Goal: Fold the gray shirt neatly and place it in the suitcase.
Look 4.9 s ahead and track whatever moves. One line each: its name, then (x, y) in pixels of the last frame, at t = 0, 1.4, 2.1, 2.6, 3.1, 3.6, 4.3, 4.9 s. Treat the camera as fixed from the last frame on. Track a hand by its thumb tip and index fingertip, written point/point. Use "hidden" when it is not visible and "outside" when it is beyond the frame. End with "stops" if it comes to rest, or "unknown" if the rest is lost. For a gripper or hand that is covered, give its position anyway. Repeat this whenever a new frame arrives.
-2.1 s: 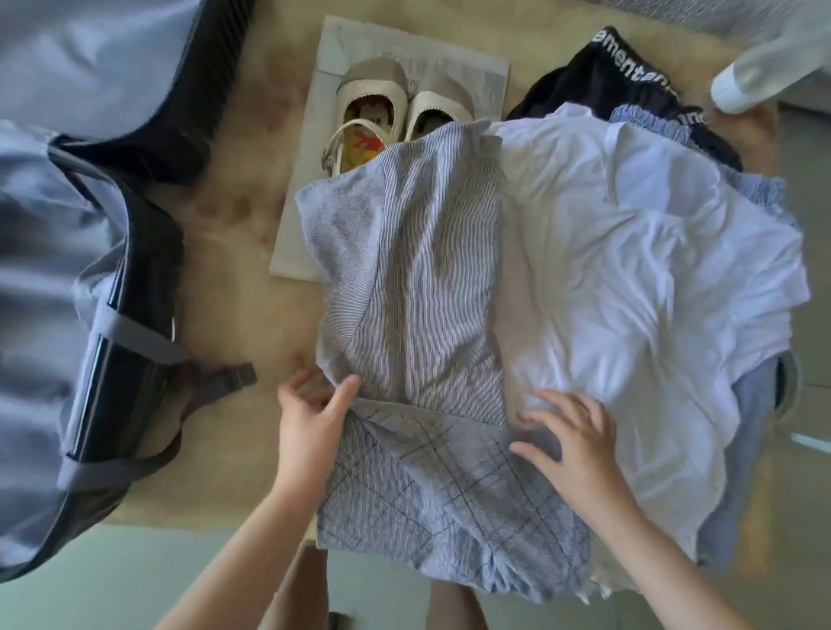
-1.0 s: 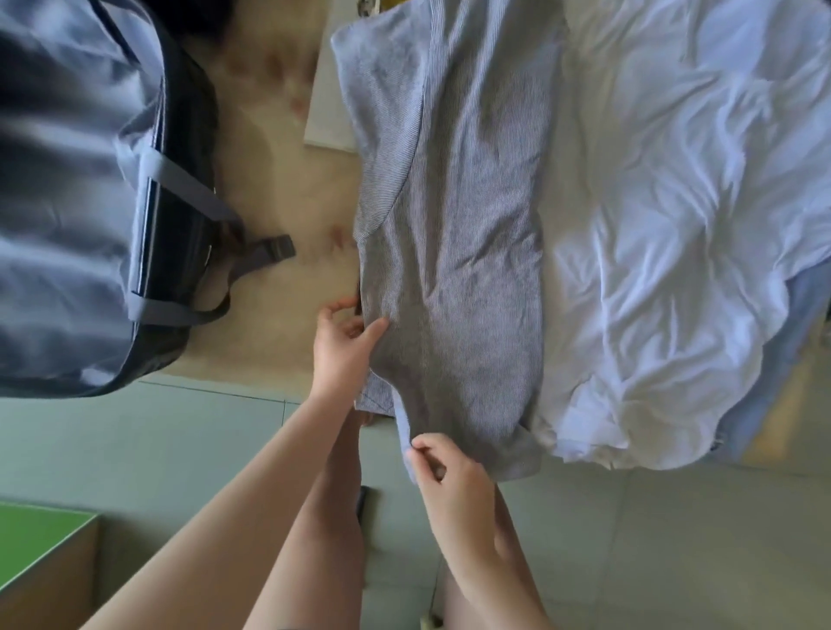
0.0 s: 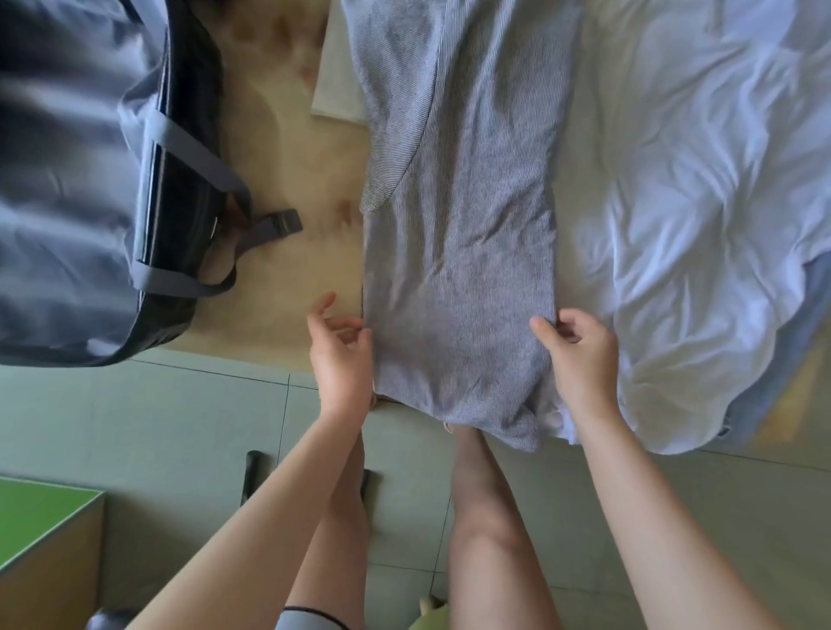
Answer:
left hand: (362, 329)/(334, 296) (391, 373)/(343, 323) (368, 382)/(364, 370) (366, 392)/(356, 383) (376, 394)/(364, 386) (342, 393)/(341, 393) (364, 383)/(340, 359) (390, 150)/(351, 138)
right hand: (531, 321)/(536, 327) (499, 418)/(519, 425) (484, 428)/(499, 440) (479, 432)/(491, 434) (480, 431)/(489, 433) (507, 434)/(523, 442) (517, 426)/(522, 417) (517, 161)/(544, 161)

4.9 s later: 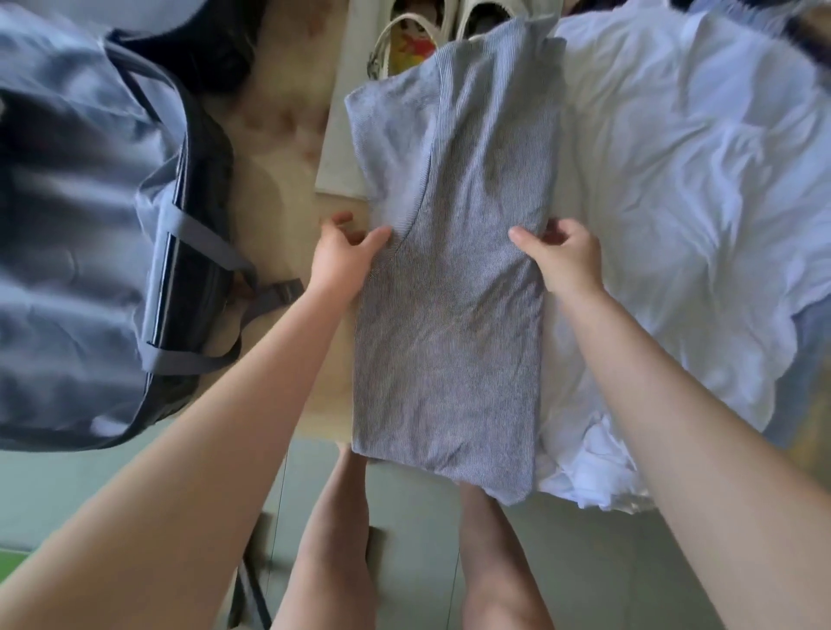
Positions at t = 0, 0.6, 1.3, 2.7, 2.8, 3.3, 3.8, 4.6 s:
gray knit shirt: (454, 266) (457, 268) (454, 265) (450, 212) (449, 215) (455, 189) (453, 142) (459, 152)
left hand: (389, 225)/(352, 212) (398, 171)/(380, 200) (379, 164)/(363, 116) (382, 395)/(334, 341) (377, 406)/(328, 354) (343, 309)/(330, 276) (359, 247)/(323, 221) (342, 293)/(327, 252)
right hand: (509, 230)/(534, 227) (529, 138)/(545, 169) (528, 159)/(541, 91) (506, 401)/(529, 366) (504, 416)/(528, 370) (551, 334)/(560, 301) (527, 248)/(540, 241) (547, 294)/(561, 286)

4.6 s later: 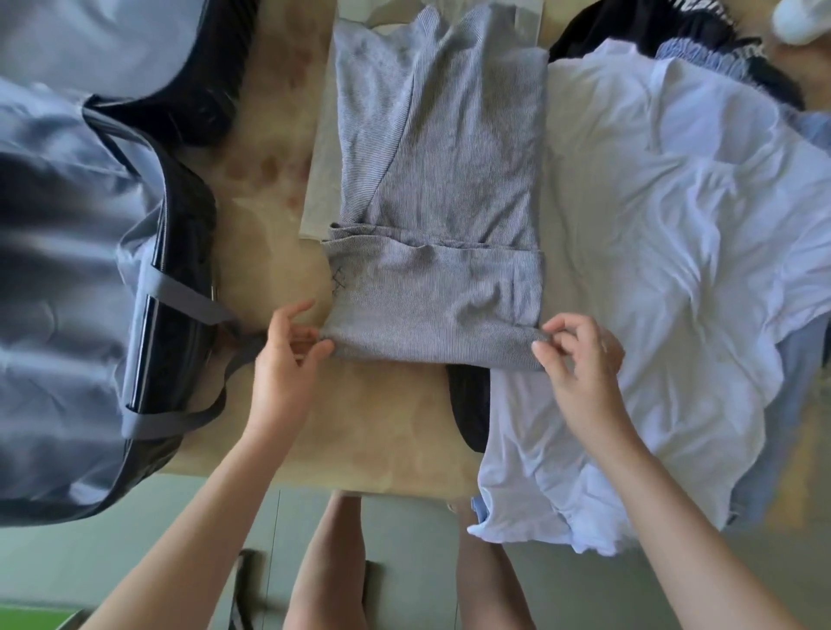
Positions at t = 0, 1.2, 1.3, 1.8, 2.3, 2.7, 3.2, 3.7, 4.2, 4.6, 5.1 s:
gray knit shirt: (439, 201) (450, 265) (451, 263) (449, 261) (451, 262) (451, 260) (451, 257) (453, 257) (448, 263) (450, 262) (454, 251)
left hand: (327, 341)/(311, 301) (369, 314)/(334, 263) (375, 322)/(335, 267) (379, 410)/(316, 348) (362, 396)/(329, 330) (410, 367)/(409, 303) (413, 388)/(422, 326) (398, 281)/(394, 237) (400, 129)/(357, 99) (403, 137)/(366, 93) (404, 146)/(382, 86)
right hand: (533, 337)/(545, 330) (537, 322)/(565, 303) (527, 335)/(565, 314) (514, 428)/(546, 393) (528, 387)/(571, 346) (537, 314)/(547, 301) (508, 354)/(525, 327) (521, 289)/(535, 257) (517, 126)/(558, 112) (490, 126)/(508, 125) (554, 118)/(573, 96)

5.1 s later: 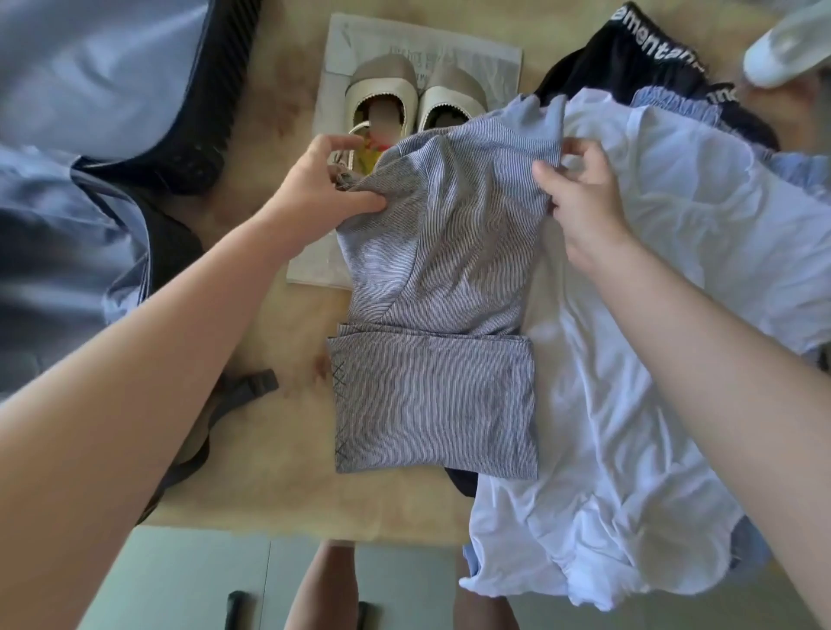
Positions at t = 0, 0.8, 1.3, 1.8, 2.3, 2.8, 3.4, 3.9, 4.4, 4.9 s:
gray knit shirt: (439, 296) (433, 388) (437, 399) (434, 400) (438, 404) (436, 403) (433, 396) (432, 401) (433, 409) (425, 408)
left hand: (386, 199)/(365, 142) (328, 408)/(353, 402) (325, 389)/(343, 364) (343, 313)/(319, 286) (350, 345)/(298, 324) (342, 388)/(311, 340) (345, 416)/(294, 387) (344, 412)/(295, 378) (366, 412)/(307, 356) (352, 425)/(362, 366)
right hand: (533, 168)/(550, 147) (514, 439)/(493, 402) (546, 411)/(527, 410) (504, 334)/(516, 340) (510, 357)/(536, 347) (517, 446)/(533, 390) (470, 468)/(466, 463) (491, 454)/(498, 414) (506, 403)/(541, 358) (489, 415)/(481, 353)

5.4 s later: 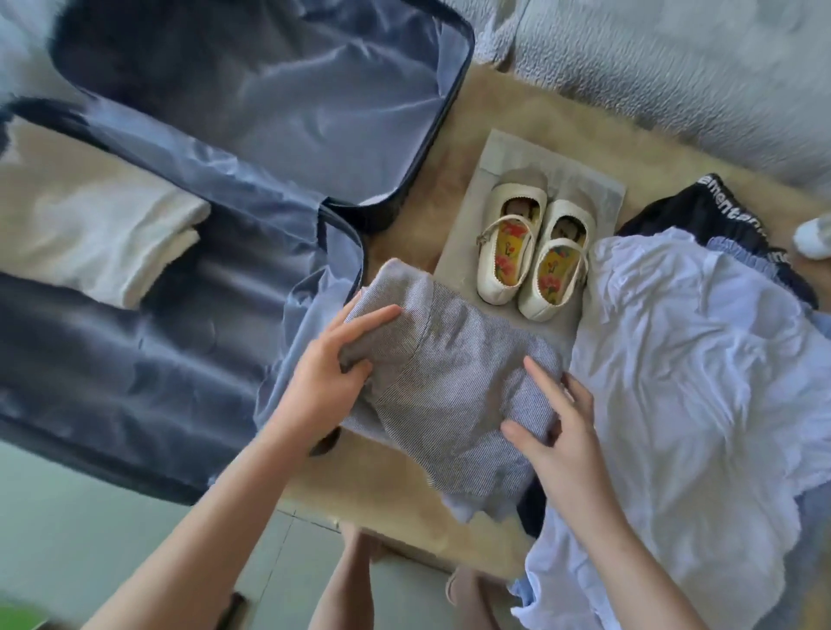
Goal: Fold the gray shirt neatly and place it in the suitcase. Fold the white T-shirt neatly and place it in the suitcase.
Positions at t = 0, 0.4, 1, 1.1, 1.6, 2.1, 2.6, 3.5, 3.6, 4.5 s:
gray knit shirt: (448, 383) (244, 279) (164, 235) (164, 234) (161, 241) (169, 259) (117, 225) stops
white T-shirt: (695, 435) (695, 435) (695, 435) (695, 435) (695, 435) (695, 435) (695, 435) (632, 439) (624, 440) (640, 436)
left hand: (360, 365)/(401, 304) (47, 238)/(69, 159) (51, 203)/(7, 150) (65, 210)/(17, 154) (70, 182)/(17, 111) (99, 187)/(72, 142) (159, 181)/(140, 129) (551, 476)/(533, 439) (558, 481)/(542, 443) (638, 523)/(643, 516)
right hand: (501, 421)/(522, 358) (205, 292)/(230, 216) (83, 262)/(90, 171) (92, 274)/(100, 192) (93, 262)/(100, 173) (114, 273)/(122, 185) (160, 255)/(218, 168) (577, 524)/(595, 479) (563, 535)/(592, 481) (620, 446)/(627, 441)

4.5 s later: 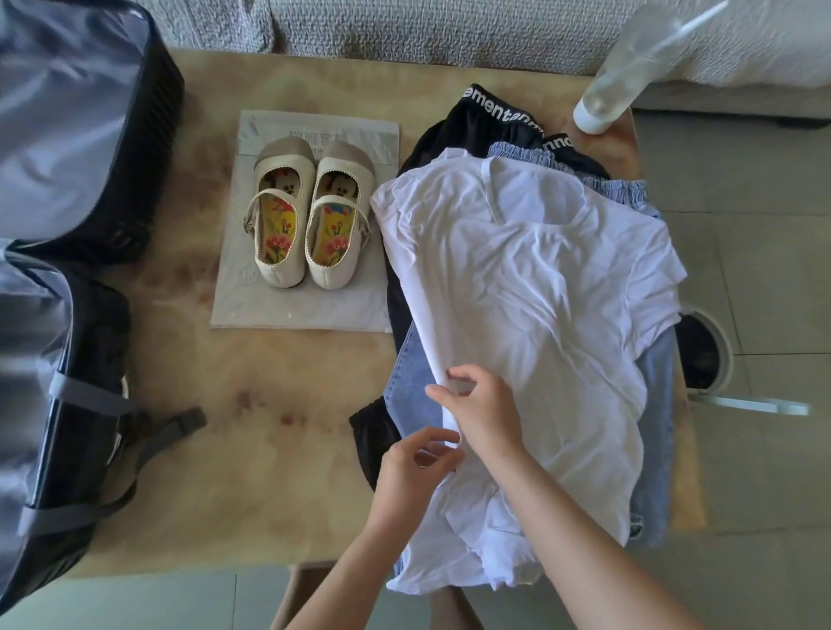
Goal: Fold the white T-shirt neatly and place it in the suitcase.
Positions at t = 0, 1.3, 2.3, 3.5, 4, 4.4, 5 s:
white T-shirt: (535, 357) (534, 402) (527, 411) (443, 387) (447, 380) (408, 355) (406, 347)
left hand: (462, 452)/(462, 444) (454, 456)/(474, 438) (396, 305)/(423, 309) (225, 359)/(231, 337) (239, 344)/(242, 345) (161, 319)/(167, 307) (147, 325)/(162, 311)
right hand: (433, 382)/(446, 375) (399, 355)/(423, 324) (475, 361)/(473, 362) (388, 275)/(379, 242) (347, 238)/(354, 236) (311, 154)/(317, 152) (279, 173)/(286, 172)

